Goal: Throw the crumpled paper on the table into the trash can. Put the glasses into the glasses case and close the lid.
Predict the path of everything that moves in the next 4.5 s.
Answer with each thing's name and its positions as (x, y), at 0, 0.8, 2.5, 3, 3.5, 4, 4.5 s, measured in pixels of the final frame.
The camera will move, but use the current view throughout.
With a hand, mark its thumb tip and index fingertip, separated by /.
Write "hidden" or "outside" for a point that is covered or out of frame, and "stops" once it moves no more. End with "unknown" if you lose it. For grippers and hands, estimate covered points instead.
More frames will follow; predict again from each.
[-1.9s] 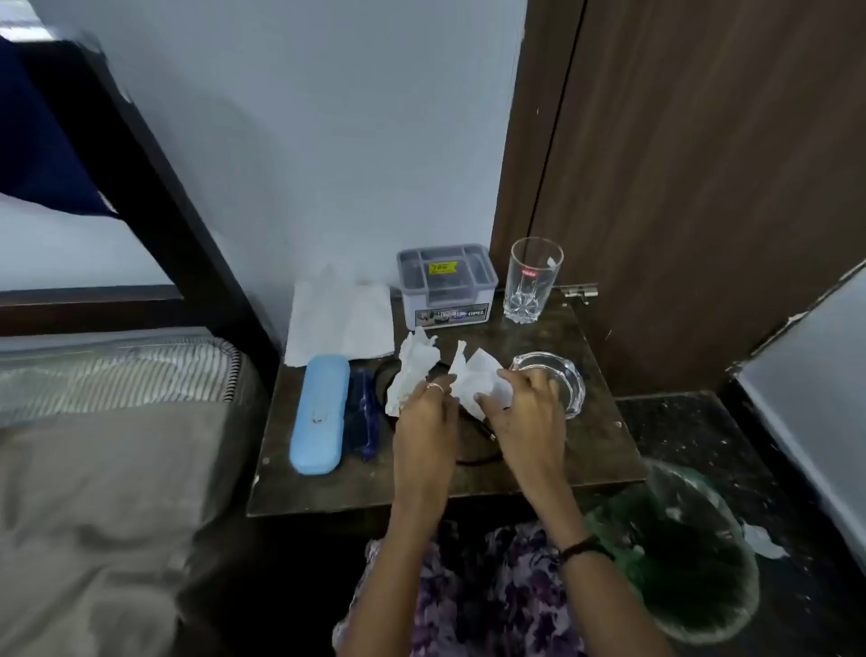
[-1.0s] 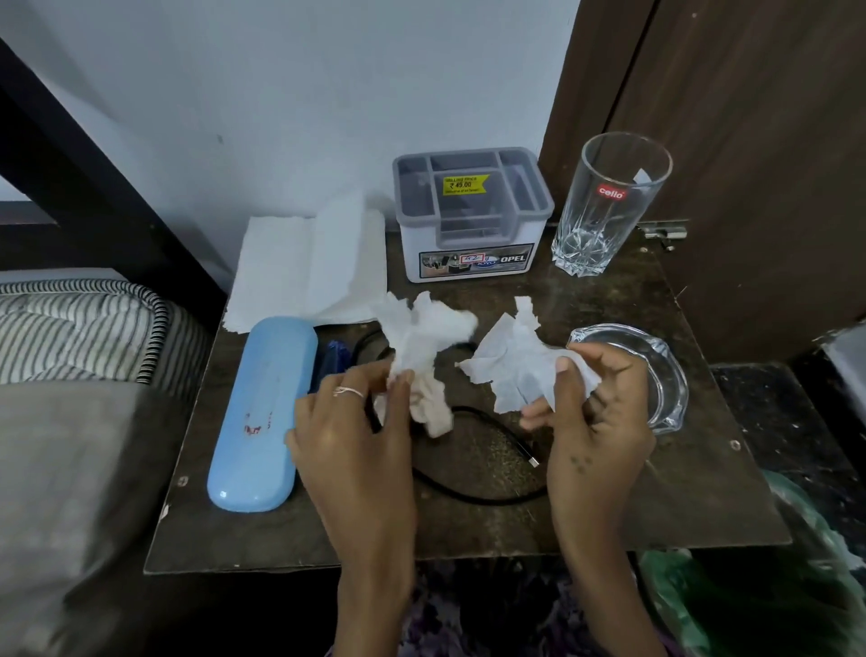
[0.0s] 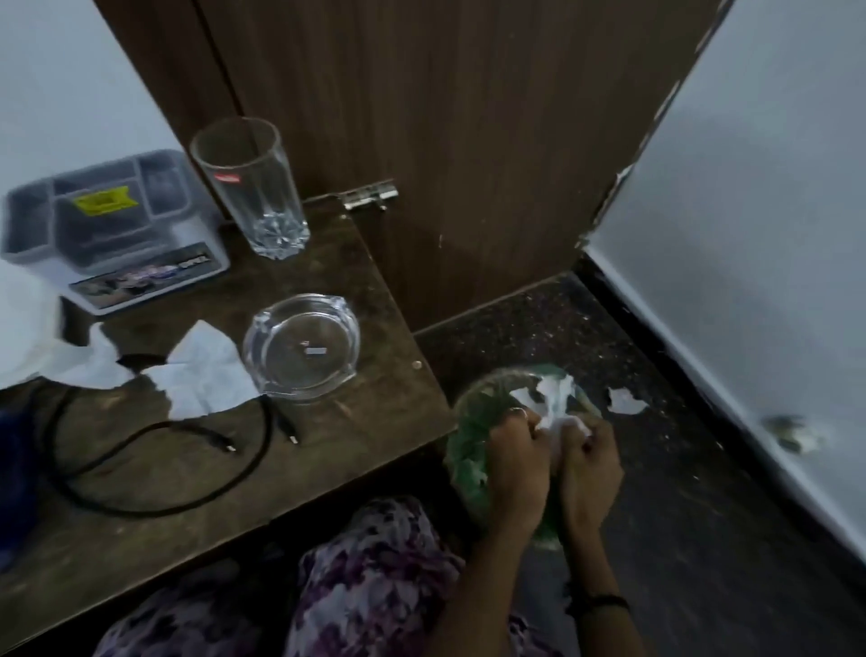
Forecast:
small white paper scrap: (88, 363) (88, 363) (480, 434) hidden hidden hidden hidden
light blue glasses case: outside outside outside outside outside outside (127, 467)
left hand: (543, 419)/(544, 421) (336, 344)/(361, 321) (510, 440)/(512, 438) (208, 389)/(223, 367) outside outside (110, 511)/(74, 433)
right hand: (581, 423)/(571, 417) (352, 323)/(333, 302) (532, 434)/(524, 420) (235, 384)/(221, 357) outside outside (163, 497)/(103, 448)

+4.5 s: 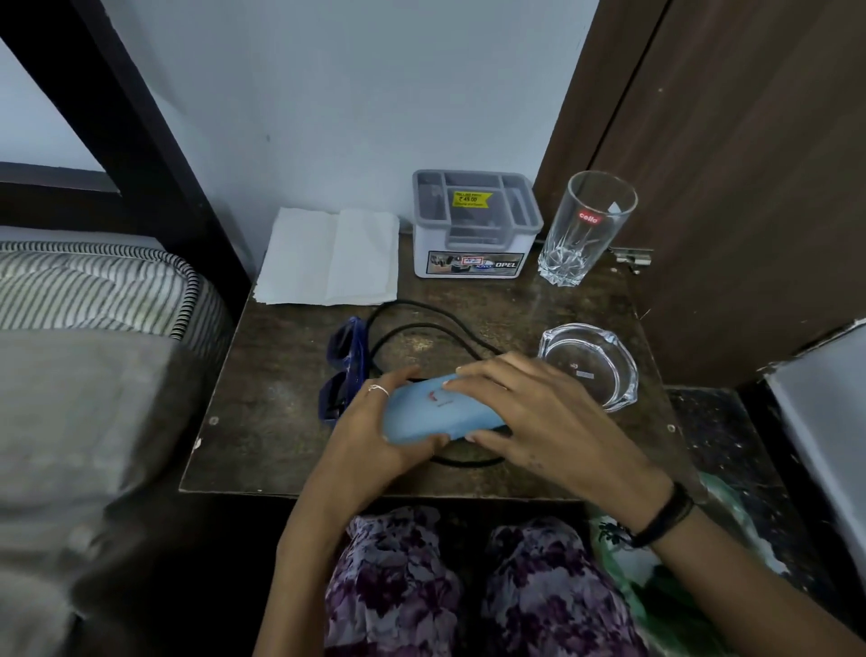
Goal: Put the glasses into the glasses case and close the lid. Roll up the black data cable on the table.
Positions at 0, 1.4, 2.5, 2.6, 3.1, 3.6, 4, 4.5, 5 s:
light blue glasses case: (453, 406) (447, 385) (453, 375) (450, 376) (445, 380) (352, 344) (276, 359) stops
dark blue sunglasses: (345, 371) (336, 307) (452, 398) (452, 398) hidden hidden hidden hidden hidden
black data cable: (426, 345) (426, 345) (426, 345) (426, 345) (426, 345) (426, 345) (426, 345) (424, 376) (450, 367)
left hand: (453, 436)/(429, 364) (447, 445)/(382, 322) (444, 427)/(354, 316) (444, 428)/(351, 320) (436, 411)/(417, 348) (357, 387)/(298, 347) (308, 402)/(233, 362) (378, 368)/(371, 357) (435, 348)/(456, 374)
right hand: (471, 442)/(451, 386) (332, 291)/(354, 313) (463, 319)/(448, 274) (454, 363)/(451, 290) (481, 406)/(466, 346) (386, 351)/(400, 277) (286, 362)/(308, 294) (434, 372)/(444, 361) (478, 311)/(453, 294)

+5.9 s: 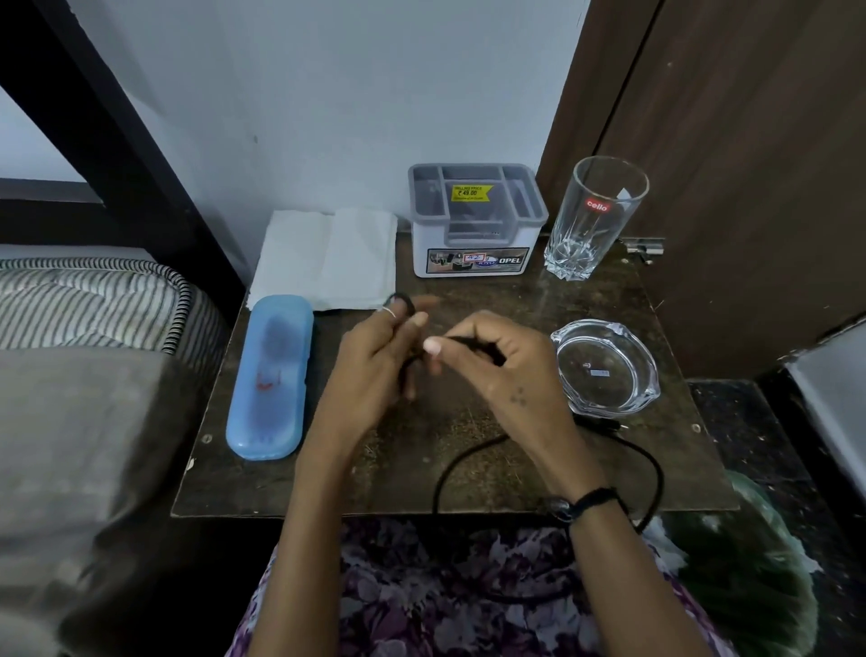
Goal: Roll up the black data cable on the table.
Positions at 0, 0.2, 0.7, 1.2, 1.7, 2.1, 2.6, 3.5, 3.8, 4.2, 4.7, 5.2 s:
black data cable: (417, 348) (430, 356) (332, 307) (428, 349) (381, 310) (447, 351) (381, 325) (361, 329) (424, 362) (439, 369) (452, 364) (463, 378)
left hand: (421, 309)/(446, 312) (439, 309)/(445, 392) (376, 295)/(362, 250) (448, 322)/(500, 316) (424, 305)/(412, 255) (483, 334)/(500, 387) (421, 308)/(440, 331) (398, 306)/(418, 298) (485, 394)/(474, 408) (497, 378)/(496, 396) (475, 358)/(469, 365) (467, 355)/(483, 305)
right hand: (423, 341)/(434, 362) (445, 320)/(473, 334) (401, 374)/(392, 383) (478, 299)/(482, 345) (435, 346)/(439, 371) (476, 302)/(468, 334) (477, 315)/(469, 343) (437, 366)/(423, 350) (442, 336)/(433, 334) (451, 323)/(453, 348) (457, 316)/(462, 337) (484, 310)/(465, 326)

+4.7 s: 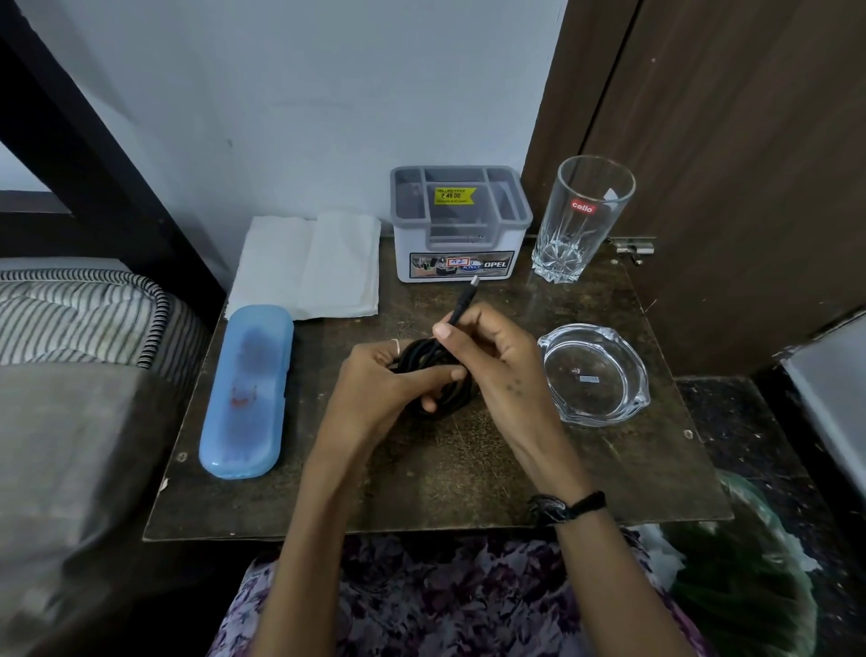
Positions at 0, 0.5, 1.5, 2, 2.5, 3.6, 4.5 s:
black data cable: (433, 375) (445, 389) (444, 355) (430, 373) (439, 380) (433, 359) (446, 366)
left hand: (458, 367)/(452, 375) (450, 365)/(464, 313) (425, 345)/(423, 340) (439, 348)/(455, 371) (441, 358)/(462, 354) (428, 334)/(445, 317) (444, 350)/(450, 331)
right hand: (437, 324)/(444, 346) (466, 317)/(447, 334) (445, 348)/(432, 324) (433, 367)/(434, 323) (439, 352)/(434, 327) (456, 314)/(437, 333) (451, 368)/(465, 338)

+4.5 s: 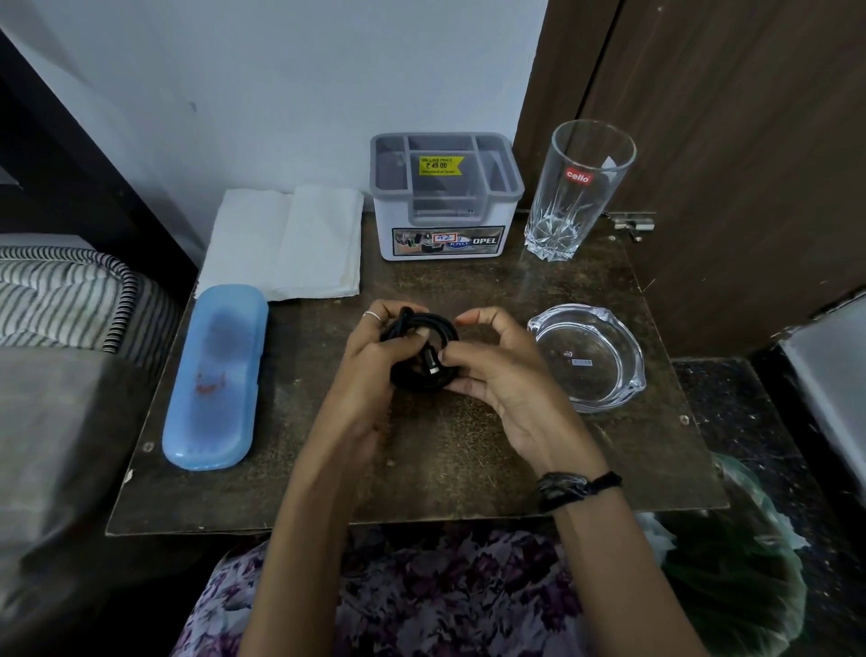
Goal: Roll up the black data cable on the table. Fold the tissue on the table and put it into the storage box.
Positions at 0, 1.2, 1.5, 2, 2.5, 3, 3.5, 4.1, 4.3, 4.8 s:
black data cable: (421, 351) (389, 362) (327, 366) (277, 325) stops
stack of white tissues: (283, 244) (283, 244) (283, 244) (273, 235) (284, 219) (372, 214) (435, 321) (434, 309) (433, 312) (423, 314)
left hand: (427, 333)/(432, 312) (380, 346)/(365, 315) (325, 337)/(333, 315) (295, 257)/(270, 243) (273, 227)/(269, 216) (314, 255)/(352, 246) (396, 295)/(395, 281) (413, 288)/(413, 282) (425, 299)/(415, 284) (458, 321)/(423, 284)
right hand: (434, 352)/(450, 320) (426, 334)/(431, 326) (390, 333)/(393, 323) (334, 242)/(354, 251) (298, 251)/(312, 234) (445, 276)/(444, 243) (462, 336)/(491, 292) (439, 297)/(471, 240) (435, 278)/(440, 288) (436, 293)/(432, 309)

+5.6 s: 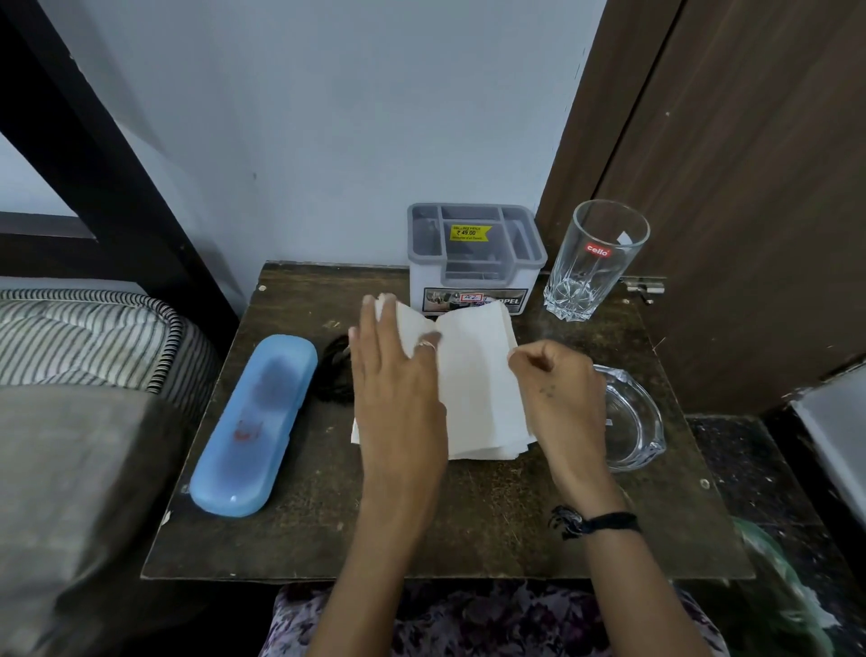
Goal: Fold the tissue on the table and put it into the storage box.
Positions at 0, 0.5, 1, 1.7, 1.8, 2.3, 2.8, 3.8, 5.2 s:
stack of white tissues: (444, 379) (435, 397) stops
folded white tissue: (476, 375) (495, 364) (477, 343) (471, 360) (471, 359) (472, 360) (472, 368) (484, 309) (488, 169)
left hand: (392, 400)/(425, 341) (462, 374)/(461, 350) (446, 348)/(438, 326) (391, 359)/(363, 352) (388, 359)/(364, 353) (406, 345)/(399, 348) (429, 334)/(417, 354) (460, 337)/(472, 306) (434, 231)/(441, 221)
right hand: (512, 351)/(502, 356) (500, 370)/(512, 338) (497, 360)/(493, 354) (493, 368)/(492, 345) (494, 368)/(494, 347) (494, 369)/(494, 346) (493, 374)/(494, 346) (481, 342)/(487, 312) (495, 230)/(510, 199)

